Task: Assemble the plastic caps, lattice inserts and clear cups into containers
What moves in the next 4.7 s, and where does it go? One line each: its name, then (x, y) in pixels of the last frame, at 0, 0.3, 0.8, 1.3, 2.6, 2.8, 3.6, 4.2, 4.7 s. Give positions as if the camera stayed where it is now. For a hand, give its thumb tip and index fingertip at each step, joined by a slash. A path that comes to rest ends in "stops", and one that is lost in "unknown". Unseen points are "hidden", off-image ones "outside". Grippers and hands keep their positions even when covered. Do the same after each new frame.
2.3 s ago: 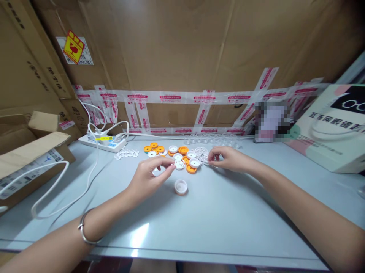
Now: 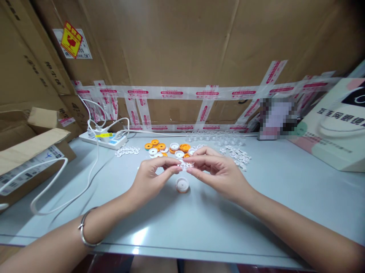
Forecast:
white lattice insert: hidden hidden hidden hidden hidden hidden (214, 161) (203, 155) (192, 158)
right hand: (189, 170)/(181, 162) (187, 170)/(180, 160) (187, 168)/(181, 160) (186, 166)/(185, 159) (188, 169)/(189, 166) (186, 167)/(187, 172) (215, 163)/(218, 162) (202, 151)/(201, 146) (194, 161)/(193, 156)

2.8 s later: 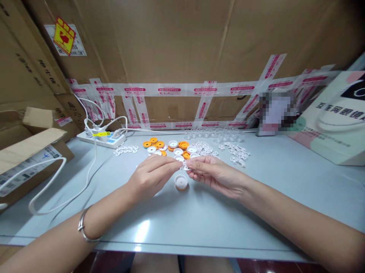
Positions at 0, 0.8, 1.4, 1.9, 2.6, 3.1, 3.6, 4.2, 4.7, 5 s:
white plastic insert stem: (184, 165) (177, 160) (184, 166) (185, 165) (181, 163) (181, 164) (184, 166) (183, 163) (185, 161) (184, 167)
white lattice insert: (186, 165) (180, 157) (188, 166) (189, 165) (184, 164) (182, 165) (187, 165) (184, 161) (186, 159) (185, 166)
white lattice insert: hidden (213, 158) (200, 152) (189, 155) (186, 161) (186, 163) (188, 163) (185, 160) (187, 158) (186, 166)
left hand: (174, 170)/(185, 168) (173, 162)/(174, 163) (179, 168)/(179, 170) (181, 167)/(182, 169) (179, 165)/(179, 169) (177, 166)/(177, 169) (180, 169)/(180, 169) (184, 166)/(182, 166) (186, 178)/(184, 168) (185, 188)/(183, 180)
right hand: (184, 164)/(185, 169) (214, 160)/(217, 159) (200, 148)/(199, 143) (192, 158)/(191, 153) (186, 166)/(185, 156) (186, 169)/(183, 159) (186, 171)/(187, 155) (183, 167)/(187, 155) (183, 162)/(185, 158) (183, 170)/(184, 165)

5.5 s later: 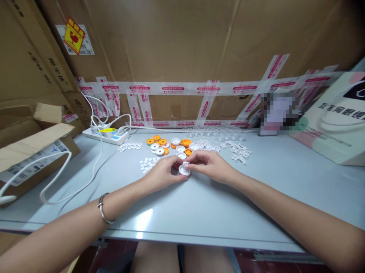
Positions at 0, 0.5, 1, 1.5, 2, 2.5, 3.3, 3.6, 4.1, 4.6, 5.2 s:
white and orange plastic cap: (184, 171) (184, 171) (184, 170) (184, 170) (184, 170) (184, 164) (186, 161) (186, 163) (186, 168) (184, 165) (182, 156)
white plastic insert stem: (185, 166) (185, 168) (185, 169) (184, 169) (184, 168) (184, 161) (187, 157) (187, 158) (186, 163) (183, 157) (179, 149)
white lattice insert: (186, 164) (185, 167) (185, 167) (184, 168) (184, 167) (183, 161) (186, 155) (186, 156) (186, 161) (183, 155) (178, 148)
white lattice insert: (186, 163) (186, 166) (186, 167) (186, 168) (185, 167) (185, 161) (188, 155) (188, 156) (188, 161) (184, 154) (179, 146)
clear plastic cup: hidden hidden hidden (225, 134) (218, 134) (195, 137) (188, 152) (188, 153) (187, 160) (184, 158) (177, 145)
left hand: (188, 177)/(186, 168) (187, 177)/(186, 169) (190, 178)/(187, 168) (187, 177)/(186, 168) (188, 178)/(185, 168) (191, 172)/(187, 163) (191, 169)/(195, 160) (190, 168)/(196, 162) (190, 174)/(194, 168) (189, 169)/(190, 161) (178, 155)/(183, 146)
right hand: (185, 167)/(184, 164) (185, 170)/(184, 168) (185, 171)/(184, 170) (224, 131)/(225, 129) (216, 136)/(214, 133) (198, 141)/(194, 132) (191, 154)/(187, 146) (191, 156)/(187, 150) (190, 162)/(187, 156) (186, 160)/(188, 155) (190, 150)/(192, 149)

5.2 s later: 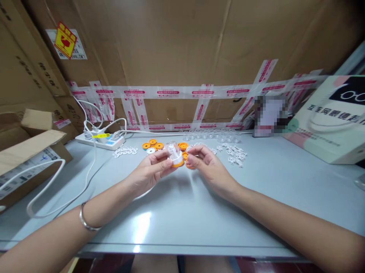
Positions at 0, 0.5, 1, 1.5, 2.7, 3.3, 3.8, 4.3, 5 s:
white and orange plastic cap: (178, 162) (179, 164) (181, 165) (180, 169) (186, 160) (182, 164) (185, 165) (184, 169) (184, 170)
white plastic insert stem: (175, 155) (178, 161) (176, 164) (175, 169) (186, 156) (178, 163) (179, 163) (178, 167) (177, 170)
white lattice insert: (174, 154) (178, 159) (173, 163) (172, 170) (185, 155) (176, 163) (176, 163) (175, 167) (174, 171)
white lattice insert: (175, 152) (179, 159) (174, 162) (173, 168) (187, 155) (176, 162) (176, 162) (176, 166) (174, 169)
clear plastic cup: (173, 151) (178, 157) (171, 164) (163, 173) (169, 180) (170, 184) stops
left hand: (175, 161)/(179, 151) (179, 167)/(181, 158) (178, 171)/(181, 160) (176, 176)/(180, 165) (172, 188)/(168, 182) (180, 171)/(182, 160) (179, 171)/(184, 159) (180, 176)/(182, 164) (179, 176)/(180, 170)
right hand: (186, 156)/(188, 154) (182, 167)/(175, 163) (184, 165)/(180, 165) (183, 169)/(180, 169) (190, 156)/(188, 158) (186, 163)/(183, 162) (188, 162)/(181, 159) (185, 166)/(180, 166) (185, 164)/(181, 167)

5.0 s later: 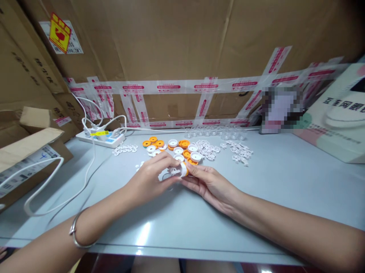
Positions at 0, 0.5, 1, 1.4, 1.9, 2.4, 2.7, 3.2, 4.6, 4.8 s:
white and orange plastic cap: (184, 170) (180, 171) (183, 169) (189, 156) (183, 162) (185, 165) (184, 167) (184, 167) (193, 152) (192, 152)
white plastic insert stem: (176, 171) (178, 168) (180, 167) (186, 189) (172, 188) stops
white lattice insert: (173, 171) (176, 167) (180, 166) (175, 176) (170, 189) (170, 189) (170, 189) (170, 189) (175, 184) (173, 186)
white lattice insert: (174, 169) (176, 165) (181, 165) hidden hidden hidden hidden hidden (175, 183) (175, 178)
left hand: (179, 176)/(180, 170) (181, 176)/(181, 166) (178, 168)/(181, 165) (184, 188)/(191, 187) (185, 170)/(189, 152) (183, 172)/(185, 159) (183, 174)/(187, 161) (182, 175)/(186, 162) (173, 187)/(176, 181) (170, 187)/(172, 185)
right hand: (185, 164)/(181, 166) (184, 163)/(180, 167) (184, 164)/(180, 166) (194, 153)/(191, 154) (188, 159)/(184, 160) (189, 162)/(183, 163) (189, 163)/(184, 166) (187, 165)/(184, 167) (199, 146)/(193, 147) (198, 147)/(193, 149)

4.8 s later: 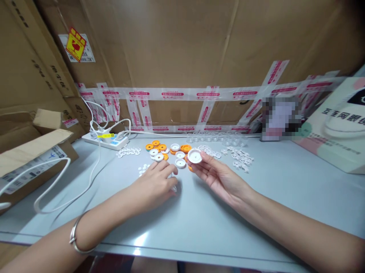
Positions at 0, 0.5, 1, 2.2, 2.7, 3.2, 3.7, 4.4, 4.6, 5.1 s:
white and orange plastic cap: (194, 156) (184, 171) (185, 174) (190, 162) (186, 166) (184, 167) stops
white plastic insert stem: (174, 188) (179, 166) (183, 171) (189, 161) (182, 166) (181, 167) (181, 169) (181, 167) (183, 165) (184, 163)
white lattice insert: (175, 189) (177, 165) (183, 171) (188, 161) (181, 166) (179, 167) (180, 167) (180, 166) (183, 164) (183, 161)
white lattice insert: (177, 180) (178, 164) (184, 170) (190, 160) (181, 164) (180, 165) (181, 165) (181, 164) (184, 163) (185, 161)
clear plastic cup: hidden (169, 185) hidden (168, 160) (177, 167) (176, 167) (179, 170) (179, 165) (182, 162) (184, 160)
left hand: (172, 190)/(174, 188) (180, 170)/(182, 163) (182, 176)/(180, 175) (172, 167)/(171, 158) (181, 173)/(179, 165) (182, 174)/(179, 166) (179, 173)/(181, 168) (176, 169)/(186, 159) (179, 168)/(188, 153) (187, 175)/(187, 148)
right hand: (200, 152)/(195, 153) (189, 166)/(184, 166) (188, 167)/(183, 168) (195, 157)/(191, 159) (190, 164)/(188, 162) (189, 165)/(186, 165) (187, 167)/(185, 167) (187, 165)/(185, 163) stops

